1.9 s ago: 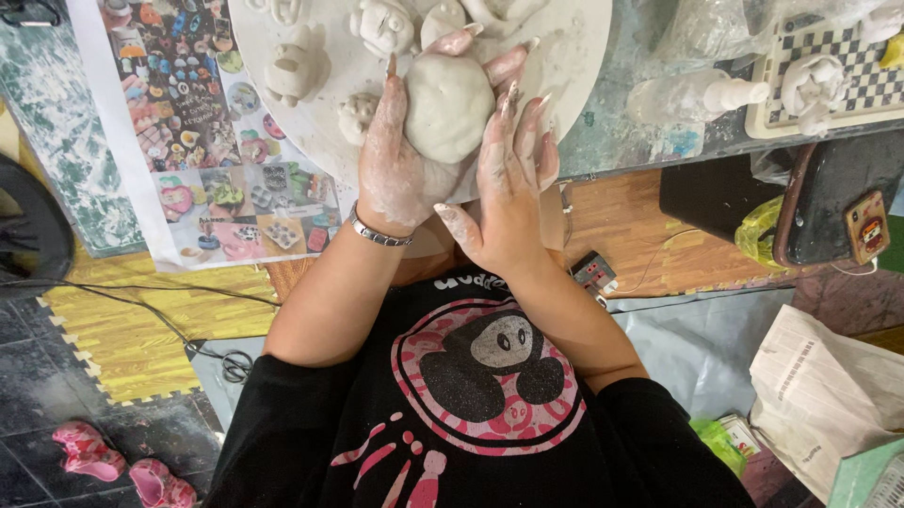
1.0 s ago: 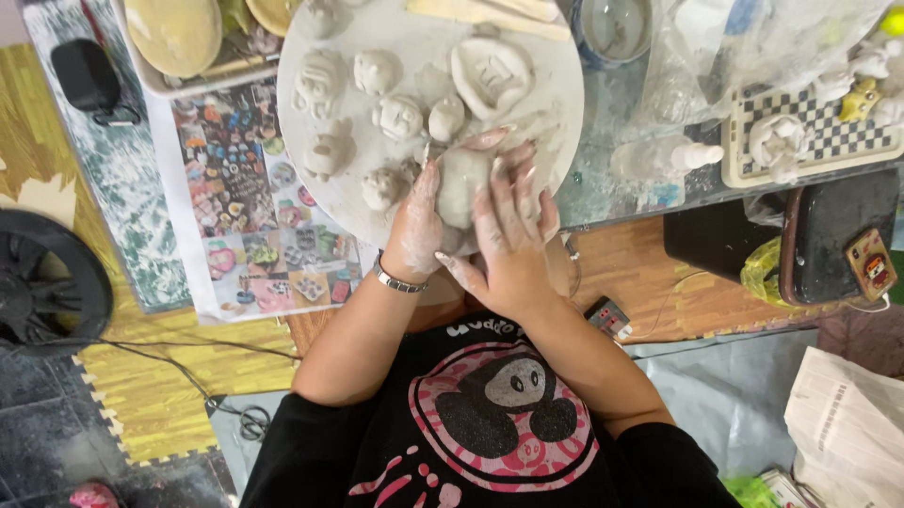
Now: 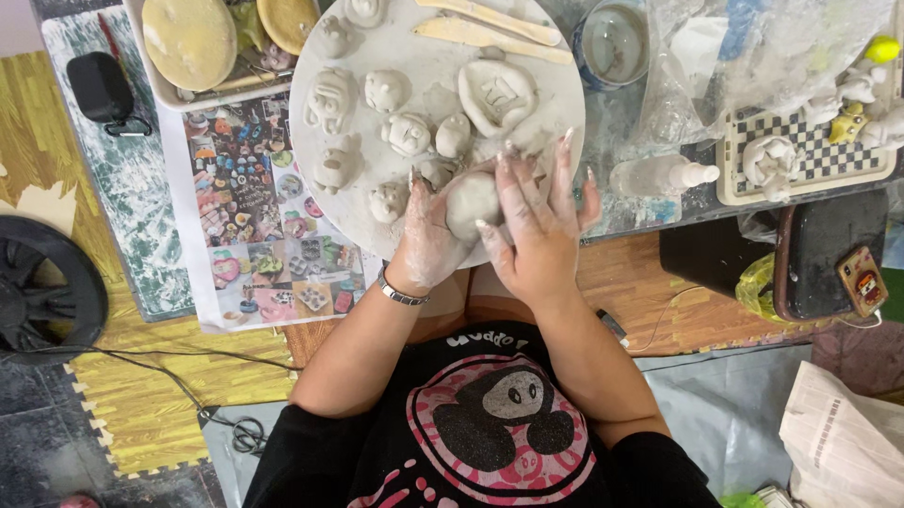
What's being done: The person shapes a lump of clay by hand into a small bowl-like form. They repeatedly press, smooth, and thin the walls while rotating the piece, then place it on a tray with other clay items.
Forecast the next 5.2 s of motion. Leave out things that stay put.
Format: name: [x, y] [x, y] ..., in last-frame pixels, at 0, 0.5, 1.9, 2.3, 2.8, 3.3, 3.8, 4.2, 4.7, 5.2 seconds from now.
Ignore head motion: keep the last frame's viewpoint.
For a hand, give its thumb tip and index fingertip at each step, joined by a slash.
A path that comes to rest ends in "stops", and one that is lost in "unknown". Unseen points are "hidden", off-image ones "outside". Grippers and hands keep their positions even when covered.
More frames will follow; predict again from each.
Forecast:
small pale clay bowl: [476, 206] [466, 193] [460, 193] [460, 201] [472, 208] [461, 200] [454, 202] [468, 201] [457, 201] [465, 207]
left hand: [404, 175]/[500, 160] [388, 173]/[488, 139] [406, 176]/[481, 136] [429, 173]/[486, 156] [432, 176]/[488, 163] [420, 163]/[489, 149] [403, 164]/[483, 151] [411, 165]/[501, 155] [394, 166]/[492, 152] [397, 166]/[502, 166]
right hand: [479, 224]/[500, 166] [446, 279]/[452, 230] [456, 252]/[496, 185] [457, 261]/[498, 187] [448, 253]/[456, 190] [458, 248]/[483, 186] [458, 289]/[494, 222] [472, 268]/[510, 195] [473, 268]/[488, 208] [472, 269]/[493, 208]

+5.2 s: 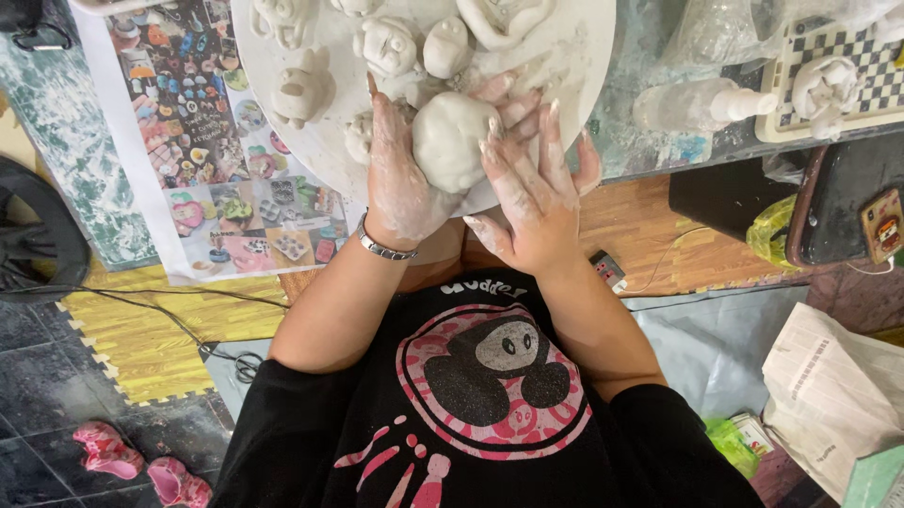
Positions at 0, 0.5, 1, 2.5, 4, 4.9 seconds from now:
small pale clay bowl: [455, 141] [461, 141] [475, 137] [475, 145] [450, 137] [453, 134]
left hand: [370, 88]/[500, 87] [393, 99]/[507, 92] [385, 96]/[515, 87] [415, 114]/[509, 86] [358, 87]/[500, 75] [369, 88]/[497, 76]
right hand: [464, 214]/[489, 141] [466, 212]/[501, 130] [442, 235]/[449, 174] [477, 181]/[484, 109] [437, 246]/[452, 184] [436, 235]/[483, 168]

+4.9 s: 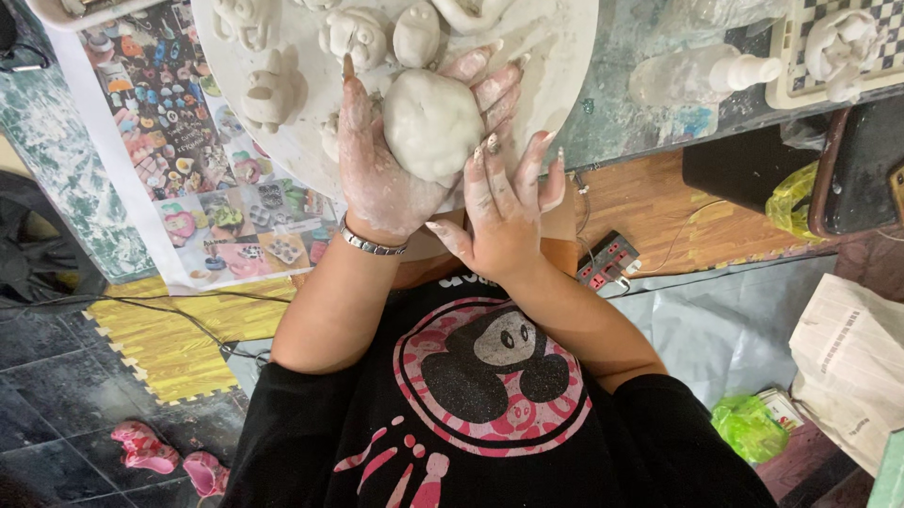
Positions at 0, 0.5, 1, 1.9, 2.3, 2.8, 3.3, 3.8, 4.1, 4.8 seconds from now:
small pale clay bowl: [432, 124] [428, 125] [431, 122] [462, 138] [474, 146] [486, 156] [490, 172] [492, 162] [474, 138] [473, 137]
left hand: [339, 80]/[477, 59] [337, 78]/[473, 59] [339, 79]/[465, 48] [400, 129]/[503, 96] [436, 132]/[499, 114] [449, 163]/[504, 108] [400, 137]/[502, 76] [364, 121]/[484, 55] [378, 100]/[478, 45] [403, 122]/[468, 36]
right hand: [428, 229]/[472, 157] [420, 231]/[428, 176] [419, 233]/[430, 176] [445, 218]/[461, 147] [473, 198]/[525, 90] [472, 205]/[495, 109] [477, 197]/[496, 144] [501, 175]/[509, 164] [459, 180]/[465, 124] [461, 198]/[507, 79]

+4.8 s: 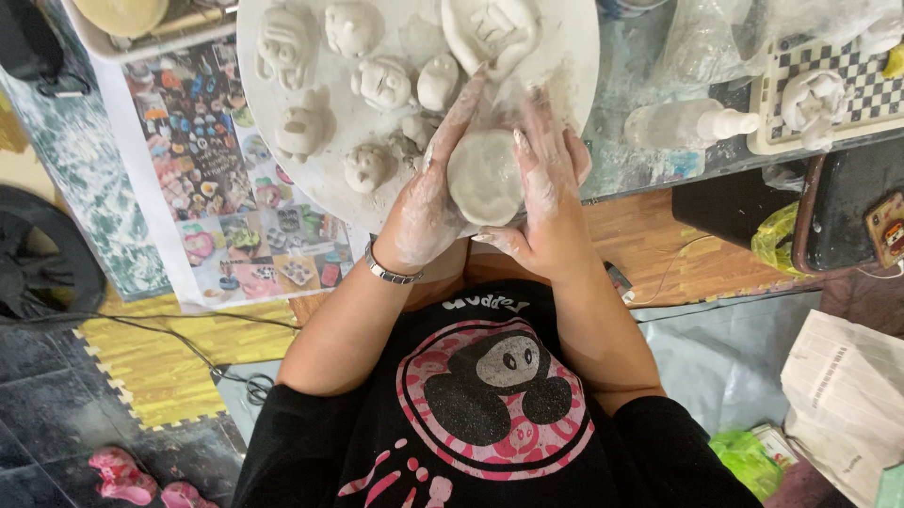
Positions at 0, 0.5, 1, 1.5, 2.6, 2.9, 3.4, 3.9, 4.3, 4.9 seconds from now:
small pale clay bowl: [487, 176] [492, 188] [496, 198] [491, 204] [501, 205] [496, 215] [496, 216] [508, 212] [496, 222] [493, 208]
left hand: [429, 164]/[484, 87] [453, 153]/[472, 84] [467, 154]/[470, 100] [467, 151]/[479, 94] [470, 164]/[475, 77] [447, 170]/[469, 73] [455, 179]/[474, 80] [451, 177]/[478, 84] [441, 178]/[462, 88] [423, 176]/[461, 80]
right hand: [472, 230]/[519, 127] [497, 238]/[544, 118] [496, 246]/[511, 139] [491, 255]/[502, 143] [498, 196]/[503, 168] [490, 199]/[495, 173] [492, 202]/[495, 172] [498, 212]/[505, 166] [501, 205]/[494, 173] [546, 257]/[531, 180]

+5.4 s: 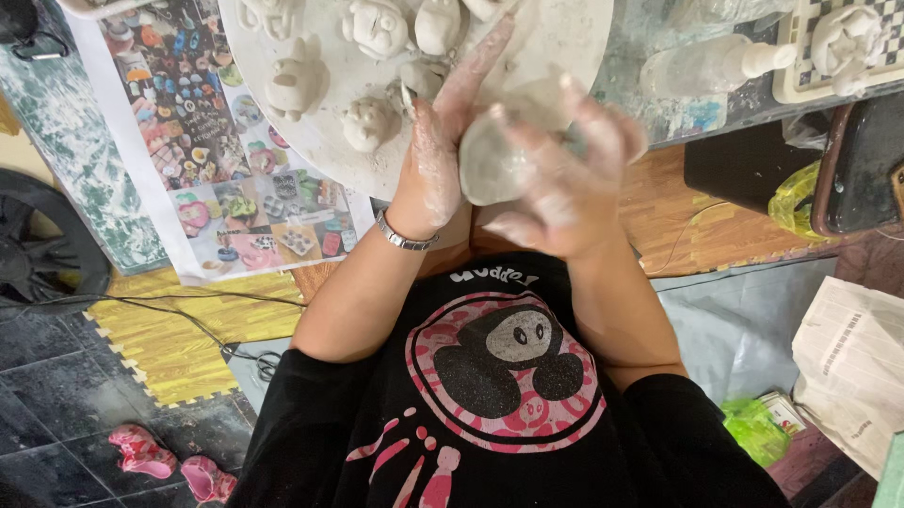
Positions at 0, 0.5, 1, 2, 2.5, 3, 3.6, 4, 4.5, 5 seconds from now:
small pale clay bowl: [501, 157] [494, 141] [494, 137] [505, 141] [507, 140] [518, 136] [509, 142] [505, 155] [498, 177] [497, 173]
left hand: [403, 109]/[491, 38] [373, 96]/[467, 34] [388, 108]/[472, 41] [424, 110]/[483, 37] [436, 107]/[487, 34] [468, 145]/[476, 27] [475, 161]/[457, 22] [429, 107]/[473, 18] [419, 107]/[487, 31] [425, 101]/[482, 31]
right hand: [498, 218]/[505, 135] [491, 265]/[487, 204] [511, 244]/[526, 187] [509, 209]/[484, 174] [521, 217]/[499, 178] [535, 143]/[557, 75] [514, 109]/[521, 86] [567, 143]/[525, 81] [527, 215]/[498, 129] [534, 153]/[507, 138]

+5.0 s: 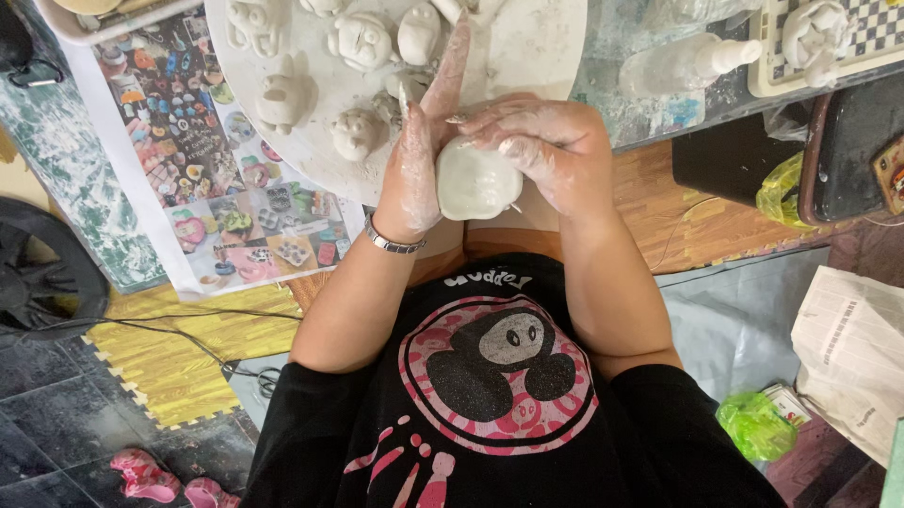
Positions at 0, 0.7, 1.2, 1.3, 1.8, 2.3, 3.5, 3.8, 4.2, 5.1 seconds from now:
small pale clay bowl: [479, 178] [476, 167] [490, 163] [491, 164] [495, 167] [496, 170] [432, 202] [427, 198] [420, 218] [440, 209]
left hand: [404, 112]/[458, 44] [409, 172]/[440, 70] [444, 186]/[474, 118] [463, 186]/[470, 129] [483, 176]/[466, 137] [473, 173]/[462, 148] [342, 181]/[434, 87] [348, 197]/[442, 111] [351, 222]/[440, 140] [330, 265]/[434, 108]
right hand: [512, 157]/[487, 144] [548, 186]/[531, 153] [523, 141]/[516, 134] [520, 143]/[519, 132] [525, 147]/[524, 134] [529, 158]/[521, 152] [455, 274]/[451, 191] [433, 294]/[416, 231] [435, 280]/[429, 208] [437, 284]/[410, 222]

